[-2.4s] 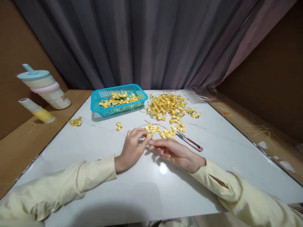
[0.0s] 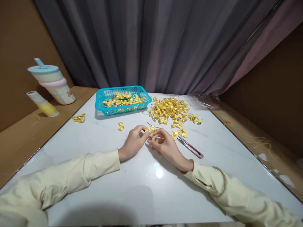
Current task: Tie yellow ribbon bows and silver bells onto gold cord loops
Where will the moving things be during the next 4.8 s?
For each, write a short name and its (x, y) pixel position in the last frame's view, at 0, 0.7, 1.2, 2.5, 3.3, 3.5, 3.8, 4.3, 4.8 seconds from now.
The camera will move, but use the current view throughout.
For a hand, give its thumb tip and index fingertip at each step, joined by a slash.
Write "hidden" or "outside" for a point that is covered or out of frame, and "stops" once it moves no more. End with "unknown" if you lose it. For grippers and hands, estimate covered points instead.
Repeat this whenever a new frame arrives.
right hand: (148, 141)/(153, 136) (147, 141)/(149, 146) (147, 141)/(148, 144) (149, 140)/(151, 144) (150, 141)/(149, 138) (148, 142)/(148, 143) (148, 142)/(150, 146) (149, 141)/(153, 145) (149, 141)/(150, 142)

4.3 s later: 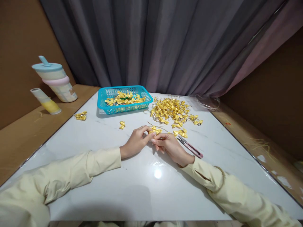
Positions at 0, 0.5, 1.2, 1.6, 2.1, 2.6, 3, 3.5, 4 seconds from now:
yellow ribbon bow with bell and gold cord loop: (151, 134) (150, 134) (151, 134) (151, 135) (154, 136) (154, 136) (154, 136) (155, 138) (158, 142)
left hand: (154, 133)/(153, 136) (153, 131)/(152, 134) (154, 133)/(153, 136) (153, 136)/(153, 140) (155, 138)/(154, 142) (156, 138)/(154, 142) (156, 138)/(154, 143) (157, 139)/(154, 143) (158, 143)/(154, 146)
right hand: (150, 140)/(154, 144) (150, 140)/(151, 141) (152, 138)/(153, 143) (156, 127)/(160, 126) (155, 135)/(152, 128) (155, 133)/(154, 125) (154, 135)/(152, 125) (155, 130)/(156, 119) (165, 115)/(172, 104)

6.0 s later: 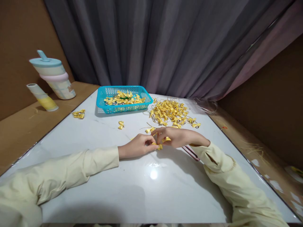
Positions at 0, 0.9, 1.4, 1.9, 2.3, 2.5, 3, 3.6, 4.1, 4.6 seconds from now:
pink thread snips: (190, 152) (190, 152) (190, 152) (190, 152) (190, 152) (185, 147) (196, 150) (154, 146) (152, 144) (147, 141)
yellow ribbon bow with bell and gold cord loop: (158, 146) (157, 144) (157, 140) (157, 143) (153, 143) (152, 141) (151, 136) (149, 138) (147, 141) (146, 141)
left hand: (158, 147)/(154, 149) (157, 146)/(153, 147) (157, 141)/(154, 144) (157, 141)/(157, 141) (156, 137)/(156, 139) (155, 134)/(155, 137) (153, 132)/(155, 133) (153, 130)/(153, 131) (152, 132)/(150, 129) (152, 130)/(151, 128)
right hand: (164, 144)/(161, 151) (157, 139)/(162, 142) (159, 131)/(155, 133) (154, 130)/(154, 134) (178, 134)/(181, 138) (185, 147)/(190, 153) (201, 149)/(203, 155) (159, 148)/(163, 149) (155, 146)/(159, 149) (152, 144)/(153, 148)

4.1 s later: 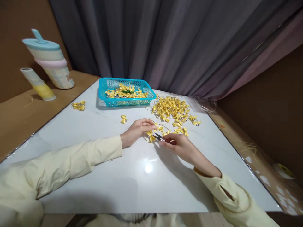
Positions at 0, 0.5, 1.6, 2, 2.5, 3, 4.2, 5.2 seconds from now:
pink thread snips: (161, 139) (156, 136) (156, 135) (153, 132) (152, 132) (152, 132) (177, 119) (195, 127)
yellow ribbon bow with bell and gold cord loop: (151, 136) (150, 136) (148, 132) (147, 131) (147, 132) (148, 132) (151, 133) (151, 133)
left hand: (157, 127)/(155, 124) (157, 126)/(156, 124) (154, 124)/(153, 122) (154, 124)/(153, 122) (155, 125)/(154, 122) (154, 125)/(153, 122) (141, 116)/(143, 117) (151, 129)/(150, 131)
right hand: (160, 142)/(162, 145) (156, 140)/(157, 143) (156, 140)/(157, 144) (153, 135)/(153, 141) (152, 135)/(154, 141) (152, 135)/(151, 140) (177, 122)/(177, 120) (195, 122)/(193, 125)

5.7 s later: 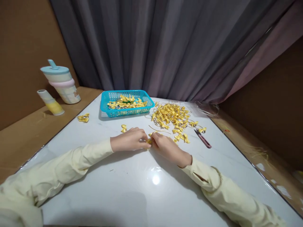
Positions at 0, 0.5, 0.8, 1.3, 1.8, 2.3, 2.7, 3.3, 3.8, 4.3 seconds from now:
yellow ribbon bow with bell and gold cord loop: (149, 142) (150, 145) (151, 136) (148, 138) (148, 136) (147, 138) (149, 138) (150, 138) (162, 139) (188, 99)
left hand: (150, 145)/(147, 145) (150, 143)/(149, 138) (153, 136)/(154, 138) (146, 142)/(152, 140) (146, 141)/(152, 139) (147, 140)/(150, 140) (150, 139)/(151, 138) (151, 140)/(153, 138) (154, 142)/(158, 134) (149, 166)/(143, 171)
right hand: (153, 141)/(152, 143) (155, 141)/(153, 142) (157, 135)/(153, 132) (157, 139)/(153, 142) (157, 139)/(152, 134) (154, 137)/(152, 131) (154, 139)/(155, 143) (163, 136)/(156, 130) (171, 133)/(163, 133) (200, 91)/(190, 91)

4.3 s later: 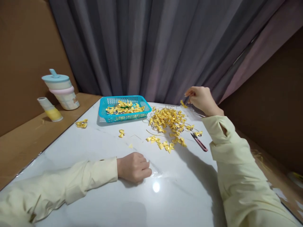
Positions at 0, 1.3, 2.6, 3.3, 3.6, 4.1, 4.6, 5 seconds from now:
yellow ribbon bow with bell and gold cord loop: (183, 104) (196, 129) stops
short gold cord piece: (145, 122) (131, 136) (273, 158) (267, 158) (266, 159) (264, 158) hidden hidden
left hand: (147, 171)/(141, 176) (149, 173)/(143, 174) (151, 168)/(142, 174) stops
right hand: (194, 97)/(184, 97) (132, 134)/(135, 134) (269, 156)/(281, 160) (267, 158)/(273, 159) (268, 160)/(274, 161) (265, 159)/(268, 158) (249, 155)/(250, 157) (255, 152)/(256, 157)

